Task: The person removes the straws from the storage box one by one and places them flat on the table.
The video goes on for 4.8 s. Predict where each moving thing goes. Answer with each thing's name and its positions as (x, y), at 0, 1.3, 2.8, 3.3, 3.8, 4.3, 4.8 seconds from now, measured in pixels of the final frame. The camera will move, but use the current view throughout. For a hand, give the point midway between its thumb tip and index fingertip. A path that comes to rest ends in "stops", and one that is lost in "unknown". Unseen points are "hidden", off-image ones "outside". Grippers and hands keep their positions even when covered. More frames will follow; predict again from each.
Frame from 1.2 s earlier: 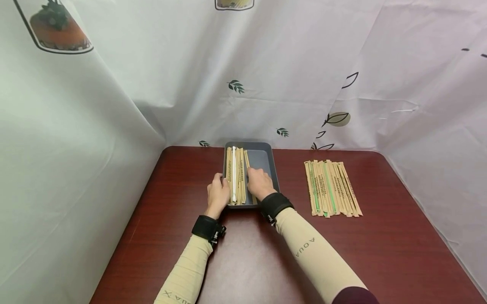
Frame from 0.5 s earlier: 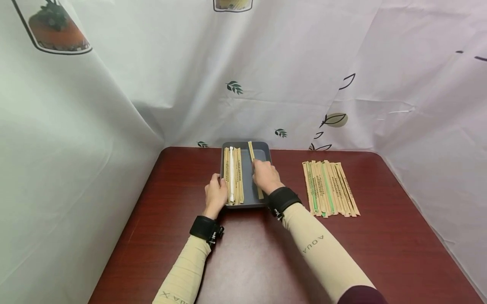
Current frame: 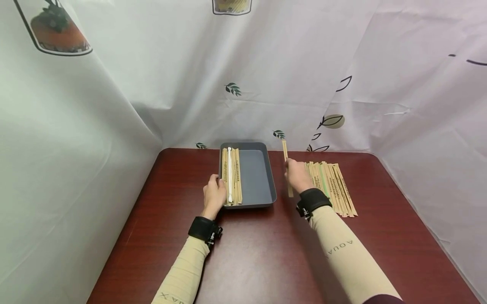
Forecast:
brown paper-wrapped straw: (288, 168) (305, 188) stops
brown paper-wrapped straw: (239, 176) (239, 176) (243, 177) (245, 178) (245, 178) (249, 177) (274, 165)
right hand: (287, 170) (307, 190) (243, 176) (243, 182) (245, 185) (249, 181) (273, 167)

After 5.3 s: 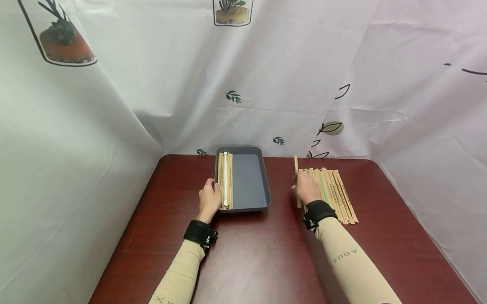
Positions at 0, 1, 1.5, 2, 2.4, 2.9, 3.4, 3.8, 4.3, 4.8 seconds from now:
brown paper-wrapped straw: (298, 182) (305, 194) (304, 194) (304, 194) (304, 194) (304, 194) (304, 194) (304, 194) (304, 194) hidden
brown paper-wrapped straw: hidden hidden hidden hidden (237, 180) (238, 180) (238, 181) (239, 181) (245, 175) (278, 169)
right hand: (297, 184) (305, 196) (298, 181) (262, 166) (242, 173) (236, 180) (237, 184) (238, 183) (246, 172) (277, 166)

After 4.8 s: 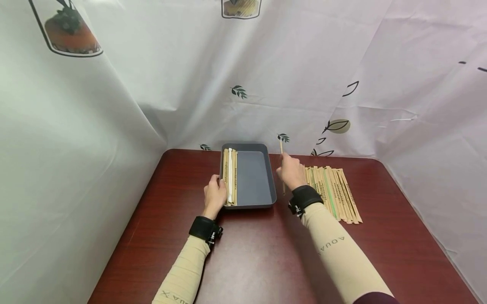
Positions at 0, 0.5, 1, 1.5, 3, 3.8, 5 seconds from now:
brown paper-wrapped straw: (282, 167) (301, 185) (305, 191) stops
right hand: (282, 164) (301, 182) (306, 188) (307, 188) (255, 167) (240, 182) (249, 173)

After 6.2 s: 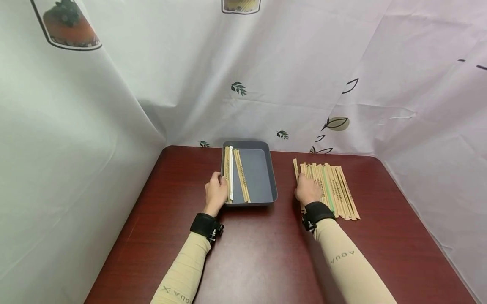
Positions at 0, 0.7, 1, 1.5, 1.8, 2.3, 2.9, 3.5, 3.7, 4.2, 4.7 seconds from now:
brown paper-wrapped straw: (243, 175) (243, 175) (243, 175) (243, 175) (243, 175) (247, 176) (243, 176) (244, 176) (249, 174) (277, 163) (295, 178)
right hand: (302, 183) (303, 186) (304, 187) (285, 165) (264, 167) (250, 178) (247, 179) (248, 180) (252, 175) (280, 163) (299, 178)

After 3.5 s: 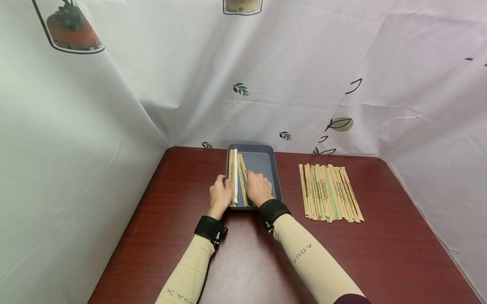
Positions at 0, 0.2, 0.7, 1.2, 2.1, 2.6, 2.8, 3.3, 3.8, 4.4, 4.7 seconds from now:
brown paper-wrapped straw: (247, 177) (251, 175) (279, 164) (297, 180) (303, 189) stops
right hand: (250, 181) (255, 176) (282, 164) (302, 179) (308, 190) (301, 174) (283, 164) (247, 168) (243, 179) (243, 181) (248, 177)

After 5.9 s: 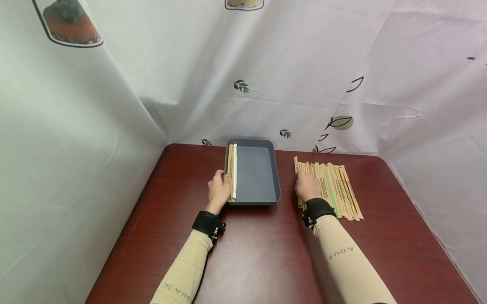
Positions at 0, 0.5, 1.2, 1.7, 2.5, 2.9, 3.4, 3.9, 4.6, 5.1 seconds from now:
white paper-wrapped straw: (235, 171) (235, 171) (235, 171) (235, 171) (241, 172) (246, 173) (246, 174) (268, 159) (299, 179) (302, 186)
right hand: (301, 182) (303, 188) (301, 178) (266, 162) (239, 175) (244, 177) (245, 178) (266, 161) (299, 179) (302, 187)

